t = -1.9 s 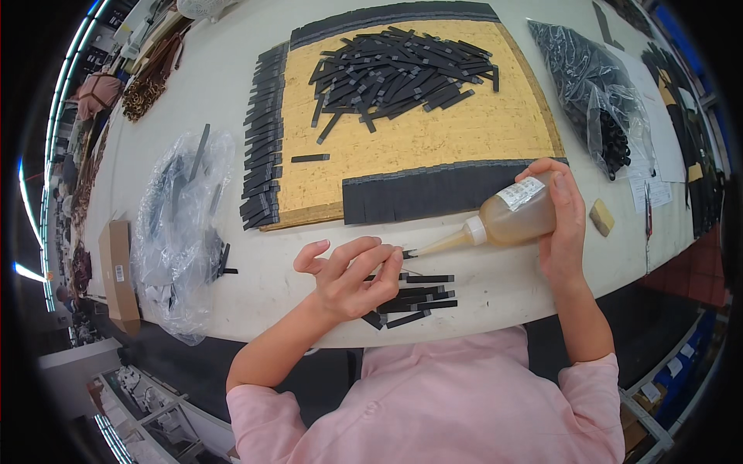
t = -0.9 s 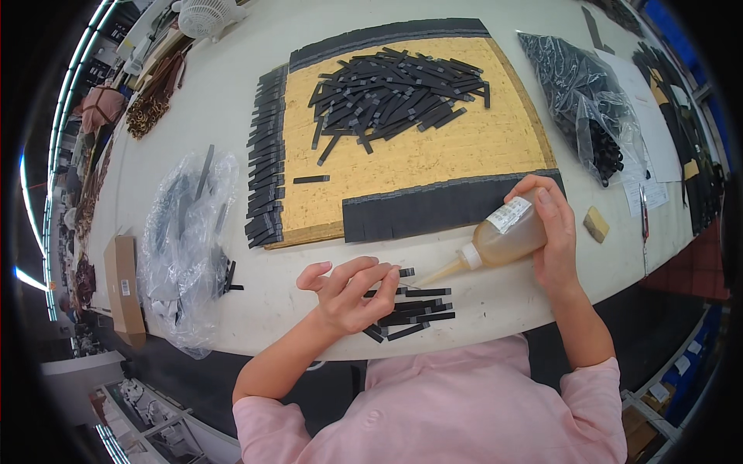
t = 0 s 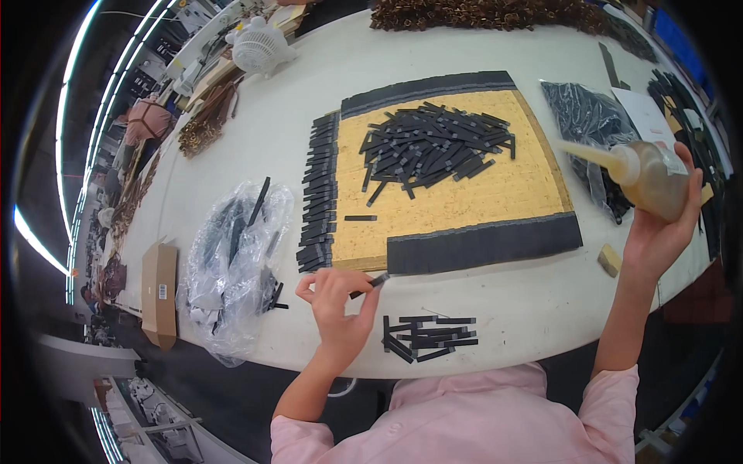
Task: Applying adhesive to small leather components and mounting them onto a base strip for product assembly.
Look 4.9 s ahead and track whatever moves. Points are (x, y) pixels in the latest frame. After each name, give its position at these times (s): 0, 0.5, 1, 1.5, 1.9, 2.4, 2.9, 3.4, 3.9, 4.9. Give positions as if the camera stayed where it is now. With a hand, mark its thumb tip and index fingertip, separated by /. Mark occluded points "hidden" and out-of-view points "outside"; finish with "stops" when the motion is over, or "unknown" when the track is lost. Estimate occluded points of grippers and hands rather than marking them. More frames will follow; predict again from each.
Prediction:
translucent glue squeeze bottle: (650, 179) (565, 234) (571, 239) (566, 238) (562, 239) (595, 224) (561, 245) (550, 259) (543, 261) (538, 260)
small black leather strip: (370, 284) (362, 268) (366, 259) (375, 257) (378, 257) (381, 256) hidden hidden hidden hidden
small black leather strip: (385, 327) (385, 327) (385, 327) (385, 327) (385, 327) (385, 327) (324, 308) (440, 294) (429, 294) (426, 291)
left hand: (372, 288)/(367, 296) (360, 277)/(356, 268) (365, 258)/(358, 257) (371, 254)/(362, 256) (375, 251)/(368, 254) (383, 327)/(375, 317) (343, 310)/(333, 302) (442, 292)/(434, 290) (434, 294)/(431, 297) (426, 290)/(426, 293)
right hand: (692, 175)/(669, 145) (607, 201)/(586, 188) (617, 203)/(593, 190) (610, 205)/(588, 190) (604, 205)/(584, 191) (645, 202)/(620, 178) (604, 210)/(579, 196) (591, 228)/(571, 219) (580, 231)/(562, 227) (576, 230)/(557, 227)

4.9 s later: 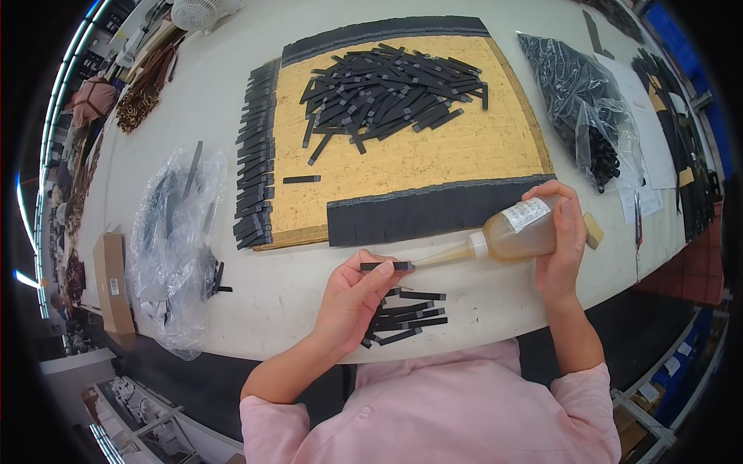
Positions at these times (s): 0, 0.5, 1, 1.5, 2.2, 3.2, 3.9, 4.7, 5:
translucent glue squeeze bottle: (519, 230) (519, 229) (516, 233) (518, 230) (520, 228) (550, 227) (519, 231) (508, 233) (511, 243)
small black leather strip: (385, 266) (386, 266) (390, 266) (389, 266) (389, 267) (385, 279) stops
left hand: (386, 264)/(385, 267) (391, 264)/(388, 268) (393, 264)/(387, 271) (391, 264)/(388, 270) (395, 265)/(391, 273) (383, 279)/(377, 284) (376, 281)/(383, 291) (375, 280)/(378, 302) (373, 279)/(377, 301)
right hand: (565, 199)/(541, 193) (566, 199)/(540, 191) (560, 198)/(537, 193) (562, 197)/(539, 191) (563, 197)/(540, 192) (590, 186)/(563, 177) (569, 194)/(541, 188) (552, 194)/(526, 193) (551, 196)/(524, 196)

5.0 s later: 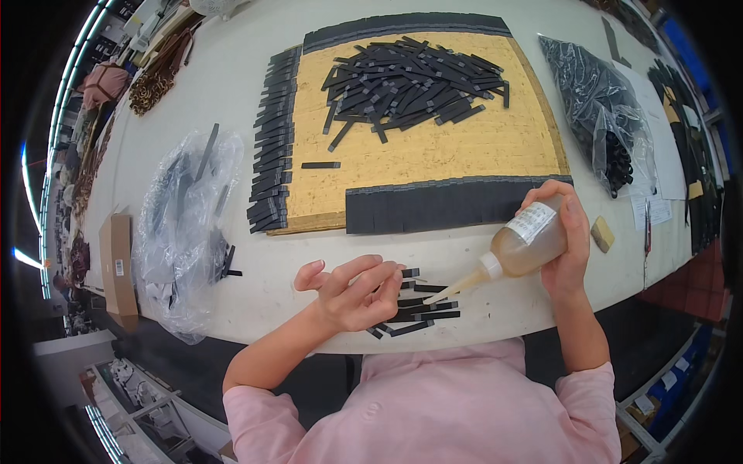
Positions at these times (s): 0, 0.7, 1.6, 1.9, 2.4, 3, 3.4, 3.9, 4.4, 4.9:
translucent glue squeeze bottle: (527, 240) (521, 229) (520, 230) (519, 232) (524, 230) (521, 231) (555, 214) (564, 204) (574, 212) (574, 218)
small black leather strip: (405, 273) (407, 272) (408, 269) (408, 269) (405, 271) (406, 271) (394, 267) (333, 244) (325, 222) (335, 212)
left hand: (389, 268)/(392, 291) (387, 266)/(387, 296) (391, 265)/(393, 287) (388, 265)/(393, 283) (385, 270)/(388, 291) (386, 270)/(390, 289) (379, 267)/(384, 281) (331, 261)/(323, 257) (324, 218)/(321, 215) (331, 210)/(321, 211)
right hand: (569, 196)/(542, 194) (565, 195)/(541, 190) (564, 194)/(539, 190) (561, 196)/(537, 191) (572, 195)/(546, 189) (561, 194)/(537, 192) (604, 178)/(578, 169) (624, 177)/(596, 159) (625, 183)/(597, 166) (627, 189)/(599, 170)

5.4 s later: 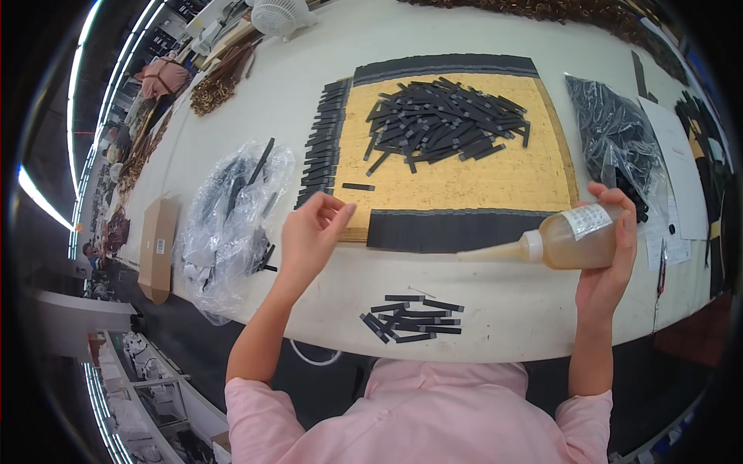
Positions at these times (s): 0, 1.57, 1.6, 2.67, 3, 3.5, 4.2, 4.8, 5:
translucent glue squeeze bottle: (577, 238) (575, 247) (568, 245) (543, 269) (541, 263) (537, 264) (538, 261) (542, 263) (536, 263)
small black leather strip: hidden (388, 281) (386, 282) (417, 282) (415, 278) stops
left hand: (350, 211)/(341, 216) (392, 288)/(389, 275) (391, 287)/(387, 274) (421, 283)/(418, 281) (417, 277)/(410, 283) stops
right hand: (631, 214)/(607, 191) (651, 238)/(625, 198) (637, 233)/(612, 196) (588, 246)/(571, 232) (584, 243)/(569, 229) (581, 242)/(566, 229) (580, 237)/(563, 225) stops

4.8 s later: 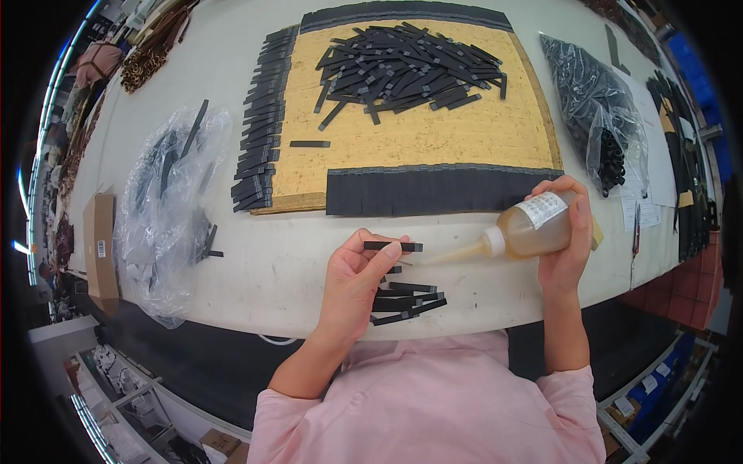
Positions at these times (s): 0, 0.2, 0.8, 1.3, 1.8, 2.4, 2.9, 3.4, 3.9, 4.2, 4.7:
translucent glue squeeze bottle: (534, 225) (526, 225) (555, 223) (530, 217) (526, 217) (524, 215) (525, 216) (524, 213) (522, 223) (533, 219) (525, 215)
left hand: (395, 246)/(394, 245) (394, 244)/(390, 250) (370, 254)/(376, 258) (384, 250)/(381, 272) (381, 249)/(371, 281) (381, 247)/(378, 276) (380, 246)/(381, 274) (381, 245)/(382, 271) (381, 246)/(389, 263) (382, 245)/(381, 274) (381, 245)/(381, 273)
right hand: (575, 199)/(553, 187) (571, 197)/(550, 187) (620, 203)/(589, 178) (579, 188)/(553, 180) (575, 187)/(549, 180) (573, 186)/(548, 180) (571, 186)/(548, 179) (569, 185)/(545, 177) (571, 186)/(543, 181) (585, 188)/(557, 179) (574, 189)/(551, 180)

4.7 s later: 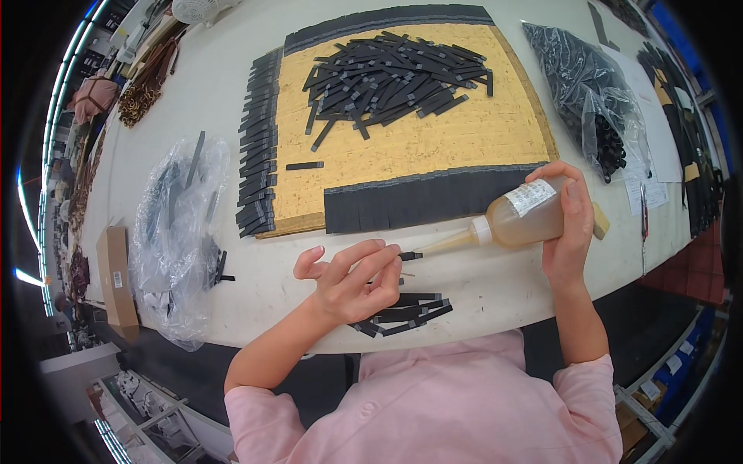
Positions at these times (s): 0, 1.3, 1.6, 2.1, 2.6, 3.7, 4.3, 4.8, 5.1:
translucent glue squeeze bottle: (522, 213) (526, 213) (521, 222) (532, 217) (522, 212) (525, 212) (620, 172) (542, 231) (538, 233)
small black leather strip: (403, 256) (403, 255) (401, 255) (400, 258) (402, 256) (402, 255) (388, 260) (421, 276) (422, 277)
left hand: (382, 258)/(384, 285) (382, 258)/(392, 272) (383, 258)/(385, 279) (381, 260)/(384, 283) (381, 258)/(387, 281) (385, 257)/(386, 282) (388, 268)/(386, 269) (417, 279)/(418, 275) (418, 281)/(418, 275)
right hand: (570, 181)/(546, 175) (571, 179)/(545, 173) (563, 183)/(540, 177) (566, 177)/(540, 176) (566, 179)/(543, 172) (566, 177)/(542, 170) (666, 168)/(643, 140) (592, 198)/(565, 183) (582, 201)/(559, 189)

